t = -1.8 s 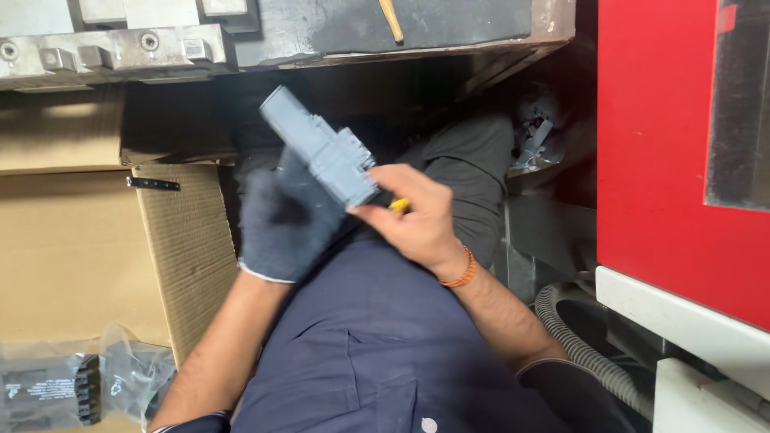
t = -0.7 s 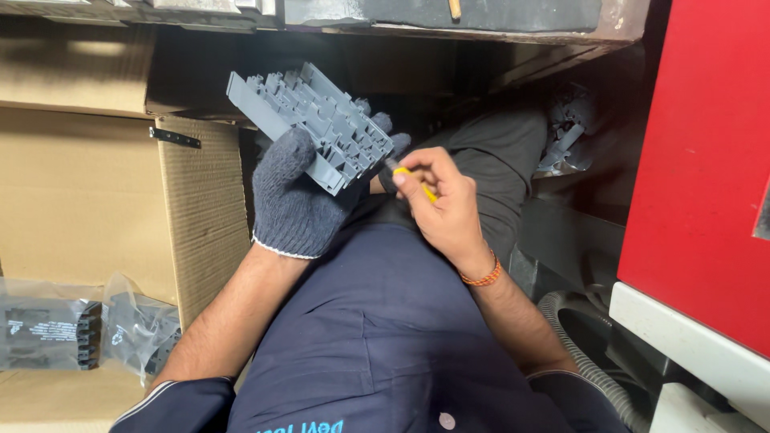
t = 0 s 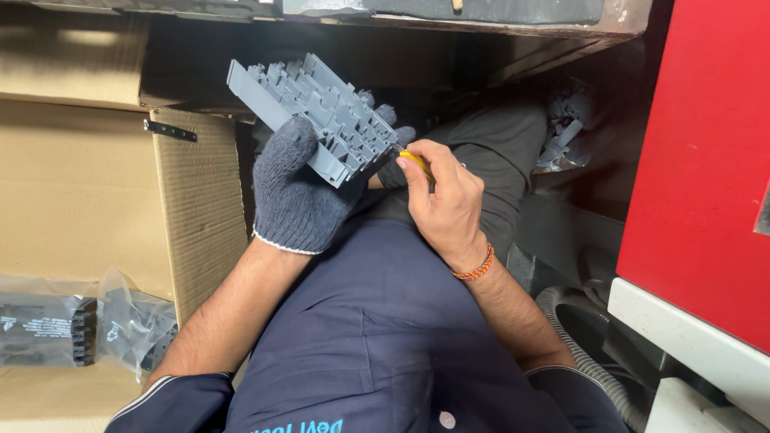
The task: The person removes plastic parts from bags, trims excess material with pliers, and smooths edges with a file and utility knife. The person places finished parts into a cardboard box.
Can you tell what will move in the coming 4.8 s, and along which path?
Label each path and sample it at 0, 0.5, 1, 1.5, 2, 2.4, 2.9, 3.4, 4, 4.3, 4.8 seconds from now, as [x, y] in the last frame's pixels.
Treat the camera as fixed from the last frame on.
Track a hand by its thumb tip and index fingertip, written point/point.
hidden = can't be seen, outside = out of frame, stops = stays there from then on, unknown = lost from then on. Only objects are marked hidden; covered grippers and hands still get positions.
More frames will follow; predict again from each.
grey plastic breaker housing: [315, 118] [318, 115] [323, 120] [319, 116] [322, 166] [331, 194] [337, 195] [332, 161] [324, 145] [329, 148] [328, 138]
yellow utility knife: [416, 162] [425, 168] [467, 145] [424, 176] [401, 166] [328, 176] [333, 183] [380, 160] [356, 180] [355, 183] [361, 176]
left hand: [297, 131]/[343, 89] [292, 127]/[343, 86] [306, 132]/[345, 91] [303, 141]/[347, 88] [276, 114]/[348, 107] [316, 142]/[346, 154] [325, 144]/[349, 157] [291, 138]/[347, 121] [351, 235]/[347, 151] [355, 235]/[350, 162] [355, 234]/[353, 161]
right hand: [403, 157]/[415, 148] [412, 164]/[415, 153] [443, 140]/[451, 132] [405, 166]/[408, 168] [418, 176]/[405, 151] [366, 180]/[355, 168] [372, 187]/[364, 176] [402, 172]/[395, 151] [374, 198]/[377, 186] [374, 201]/[376, 190] [380, 195]/[383, 181]

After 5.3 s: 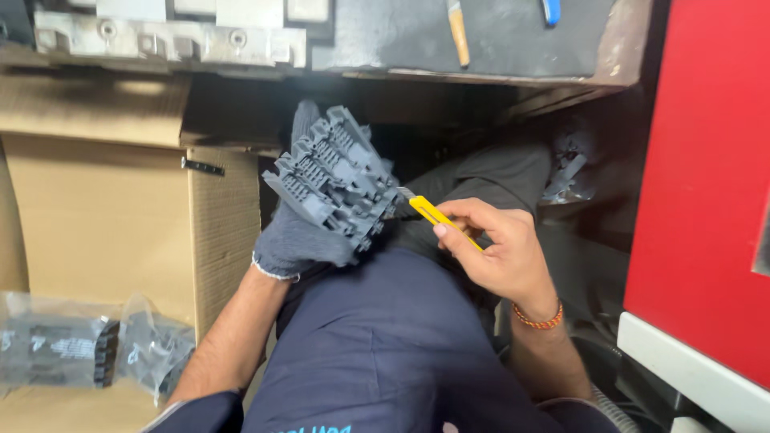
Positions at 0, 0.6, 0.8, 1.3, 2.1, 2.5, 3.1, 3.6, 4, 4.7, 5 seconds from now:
grey plastic breaker housing: [333, 178] [356, 179] [354, 177] [336, 170] outside outside outside outside stops
yellow utility knife: [440, 220] [389, 225] [398, 224] [515, 44] outside stops
left hand: [353, 262]/[316, 113] [375, 271]/[356, 142] [373, 273]/[358, 145] [288, 169]/[340, 103] outside outside unknown
right hand: [439, 226]/[436, 211] [399, 238]/[398, 222] [406, 237]/[407, 223] [514, 68]/[538, 22] [387, 150]/[388, 139] [389, 145]/[390, 138] [390, 140]/[392, 137] [391, 139]/[394, 139] [391, 133]/[394, 133] [402, 121]/[403, 116] [520, 8]/outside

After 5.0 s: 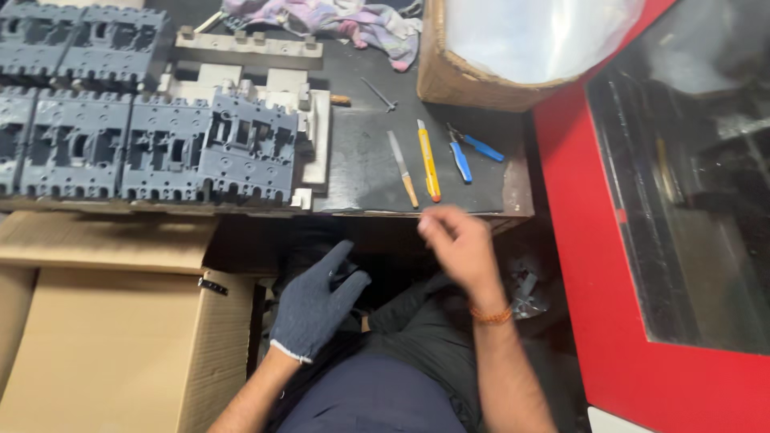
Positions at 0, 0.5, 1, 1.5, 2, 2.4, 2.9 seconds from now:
clear printed plastic bag: hidden [557, 17] [582, 66] [421, 333] [406, 298] [413, 297] [403, 306]
left hand: [363, 279]/[347, 246] [355, 287]/[344, 256] [361, 293]/[338, 248] [394, 335]/[409, 306] [391, 318]/[381, 284] [372, 305]/[344, 270] [374, 311]/[383, 305]
right hand: [427, 225]/[426, 219] [511, 29]/[526, 22] [555, 77]/[551, 72] [406, 341]/[396, 330] [431, 296]/[425, 293] [442, 287]/[436, 290] [429, 308]/[427, 308]

